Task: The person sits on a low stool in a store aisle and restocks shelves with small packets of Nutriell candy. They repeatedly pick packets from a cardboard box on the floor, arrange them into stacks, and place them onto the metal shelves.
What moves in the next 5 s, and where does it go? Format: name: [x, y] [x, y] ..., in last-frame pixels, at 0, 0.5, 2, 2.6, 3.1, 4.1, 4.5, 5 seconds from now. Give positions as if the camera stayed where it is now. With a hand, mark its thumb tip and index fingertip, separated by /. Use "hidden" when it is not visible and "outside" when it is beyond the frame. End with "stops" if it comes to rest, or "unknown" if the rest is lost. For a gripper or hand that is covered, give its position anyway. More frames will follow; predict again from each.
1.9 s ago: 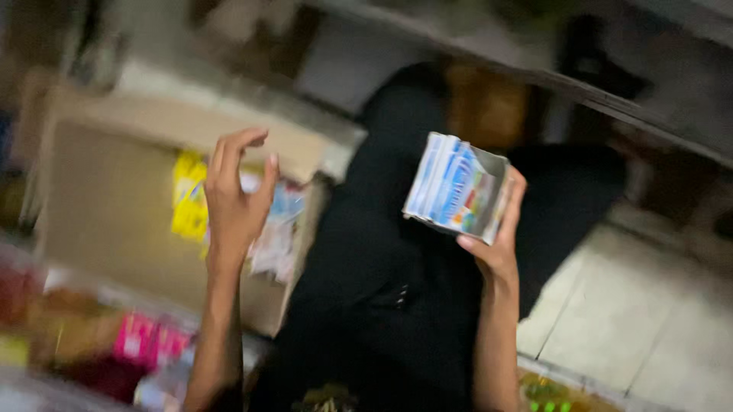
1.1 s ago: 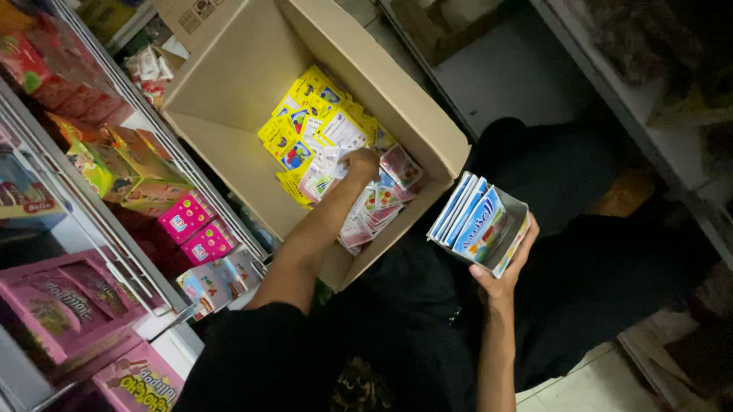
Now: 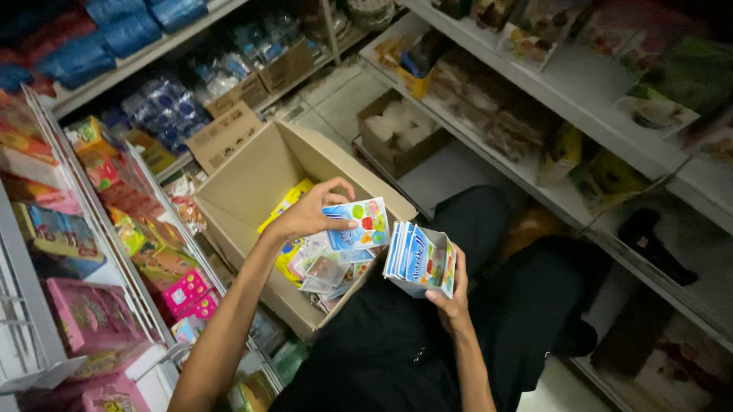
Nutrijell display carton with blue packets: [421, 260] [483, 268] [545, 353] [509, 346] [505, 316] [504, 298] [430, 279] [415, 270]
blue Nutrijell packet: [356, 224] [418, 243] [607, 336] [549, 379] [546, 352] [517, 308] [426, 270] [414, 267]
left hand: [353, 228]/[353, 202] [416, 223]/[424, 215] [579, 278]/[574, 279] [522, 328]/[516, 320] [532, 331]/[531, 304] [497, 290]/[513, 248] [423, 271]/[427, 234] [355, 189]/[357, 156]
right hand: [425, 292]/[445, 240] [492, 303]/[511, 250] [579, 373]/[567, 335] [543, 368]/[525, 334] [531, 351]/[514, 319] [506, 325]/[503, 305] [452, 319]/[451, 284] [427, 299]/[424, 260]

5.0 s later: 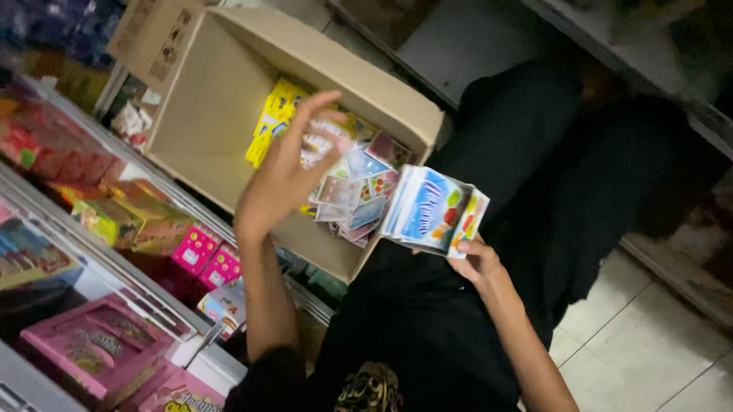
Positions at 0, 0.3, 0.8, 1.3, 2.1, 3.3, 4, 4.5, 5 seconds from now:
Nutrijell display carton with blue packets: [435, 213] [438, 207] [460, 219] [475, 207] [714, 305] [717, 232] [675, 238] [657, 219] [680, 227]
blue Nutrijell packet: [434, 209] [431, 204] [460, 220] [477, 207] outside [730, 229] [680, 233] hidden hidden
blue Nutrijell packet: [366, 162] [366, 162] [366, 162] [367, 166] outside outside outside outside outside
left hand: [344, 150]/[335, 97] [355, 137]/[344, 137] [364, 185]/[366, 164] [361, 168]/[358, 159] [616, 179]/[603, 176] [669, 146]/[689, 117] [678, 131]/[679, 120] [702, 208]/[726, 196] [709, 216]/outside
right hand: [456, 250]/[443, 193] [457, 239]/[453, 202] [490, 242]/[473, 208] [503, 225]/[465, 198] [717, 349]/[689, 279] [720, 260]/[708, 229] [677, 256]/[667, 239] [657, 230]/[649, 216] [673, 236]/[695, 236]

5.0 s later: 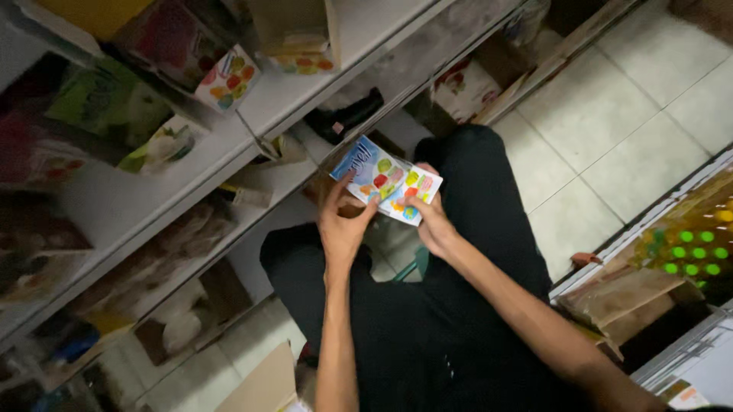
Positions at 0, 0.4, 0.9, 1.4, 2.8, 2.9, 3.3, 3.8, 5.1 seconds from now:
Nutrijell display carton with blue packets: [401, 189] [388, 201] [394, 208] [374, 240] [365, 338] [355, 352] [361, 335] [360, 211] [402, 171]
blue Nutrijell packet: [370, 172] [373, 194] [381, 204] [381, 237] [369, 336] [359, 351] [364, 335] [363, 209] [393, 172]
blue Nutrijell packet: hidden hidden hidden hidden hidden hidden outside [298, 369] [347, 165]
left hand: [377, 199]/[353, 173] [389, 215]/[351, 167] [396, 216]/[370, 179] [364, 330]/[343, 307] [400, 400]/[383, 372] outside/[382, 387] outside/[348, 408] [269, 335]/[293, 314] [336, 168]/[336, 183]
right hand: [403, 203]/[416, 172] [393, 218]/[401, 172] [394, 217]/[404, 176] [391, 231]/[362, 228] [368, 349]/[348, 303] [363, 363]/[343, 316] [364, 345]/[343, 302] [374, 211]/[362, 203] [402, 168]/[404, 159]

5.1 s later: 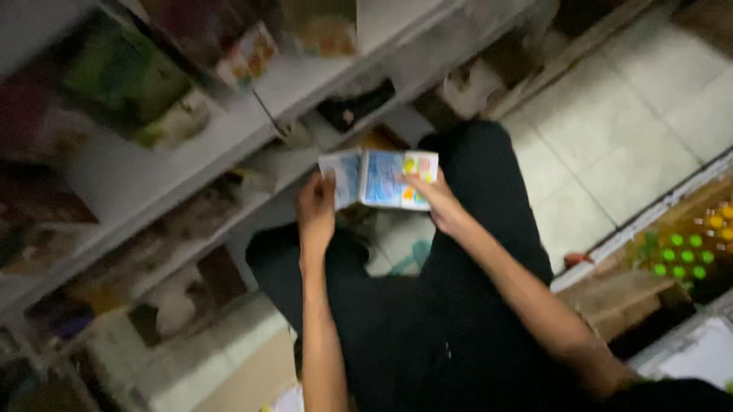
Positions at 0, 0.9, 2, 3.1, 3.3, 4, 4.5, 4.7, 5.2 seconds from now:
Nutrijell display carton with blue packets: [399, 180] [413, 183] [396, 178] [345, 352] [338, 307] [328, 304] [322, 325] [325, 317] [337, 315]
blue Nutrijell packet: [341, 177] [389, 169] [385, 171] [348, 346] [343, 305] [332, 303] [327, 324] [331, 316] [341, 314]
left hand: [331, 177]/[330, 192] [409, 190]/[394, 151] [397, 185]/[366, 134] outside [302, 358]/[301, 354] [343, 353]/[325, 342] [342, 368]/[325, 360] [355, 361]/[329, 359] [360, 338]/[338, 319]
right hand: [398, 177]/[401, 166] [408, 186]/[422, 156] [394, 180]/[406, 151] [344, 348]/[313, 328] [340, 305]/[338, 294] [329, 304]/[328, 288] [327, 330]/[310, 296] [330, 320]/[317, 294] [339, 320]/[327, 292]

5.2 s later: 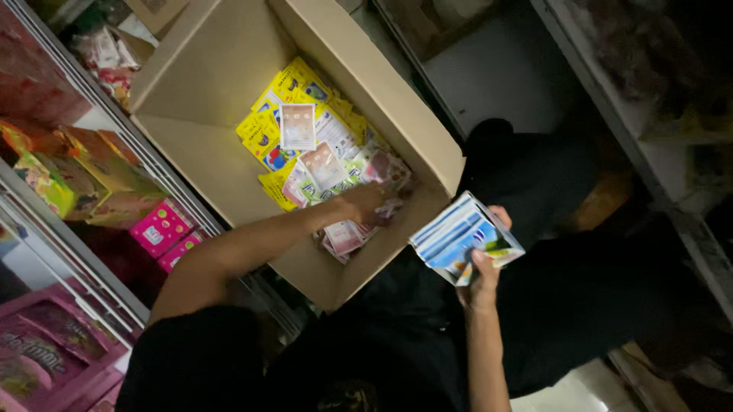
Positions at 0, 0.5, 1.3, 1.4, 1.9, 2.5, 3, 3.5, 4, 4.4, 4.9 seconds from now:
Nutrijell display carton with blue packets: [466, 239] [475, 240] [495, 238] [494, 238] [490, 242] [486, 239] [499, 236] [492, 225] [489, 230] [617, 267] [629, 304]
blue Nutrijell packet: [467, 245] [479, 247] [499, 247] [498, 246] [496, 250] [491, 248] [503, 246] [496, 234] [495, 239] [614, 269] [630, 298]
blue Nutrijell packet: hidden hidden hidden hidden hidden hidden [406, 167] [405, 168] [430, 158] [603, 190] outside
left hand: [387, 229]/[399, 199] [368, 224]/[385, 181] [359, 172]/[337, 161] [373, 161]/[373, 150] [391, 179]/[398, 163] [408, 166]/[403, 149] [345, 135]/[359, 117] [399, 164]/[397, 149] [421, 145]/[437, 133] [603, 175]/[612, 174] [702, 260]/[692, 248]
right hand: [475, 251]/[483, 222] [488, 254]/[485, 228] [511, 251]/[506, 222] [508, 253]/[507, 222] [505, 255]/[504, 224] [502, 252]/[492, 229] [515, 251]/[504, 225] [506, 243]/[505, 215] [506, 245]/[492, 222] [630, 285]/[628, 261] [641, 310]/[642, 307]

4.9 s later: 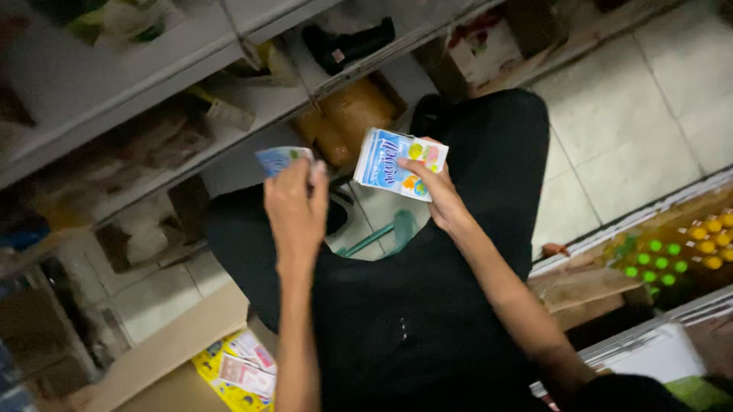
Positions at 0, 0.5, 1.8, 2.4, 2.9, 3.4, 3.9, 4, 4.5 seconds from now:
Nutrijell display carton with blue packets: [401, 165] [416, 173] [315, 259] [302, 282] [331, 274] [302, 243] [385, 126] [394, 128] [398, 143]
blue Nutrijell packet: [285, 162] [400, 165] [312, 264] [305, 282] [334, 274] [307, 242] [392, 128] [400, 132] [399, 142]
blue Nutrijell packet: hidden hidden hidden [305, 281] [300, 299] [191, 362] [271, 133] [290, 139] [356, 155]
left hand: [321, 167]/[315, 166] [412, 183]/[413, 171] [180, 353]/[136, 363] [295, 290]/[287, 287] [308, 312]/[298, 292] [189, 358]/[180, 348] [258, 128]/[248, 110] [285, 126]/[266, 97] [361, 154]/[358, 124]
right hand: [402, 163]/[411, 145] [416, 181]/[424, 146] [315, 264]/[299, 223] [308, 282]/[292, 264] [334, 268]/[328, 265] [312, 237]/[298, 229] [400, 128]/[395, 109] [409, 133]/[404, 116] [411, 140]/[400, 136]

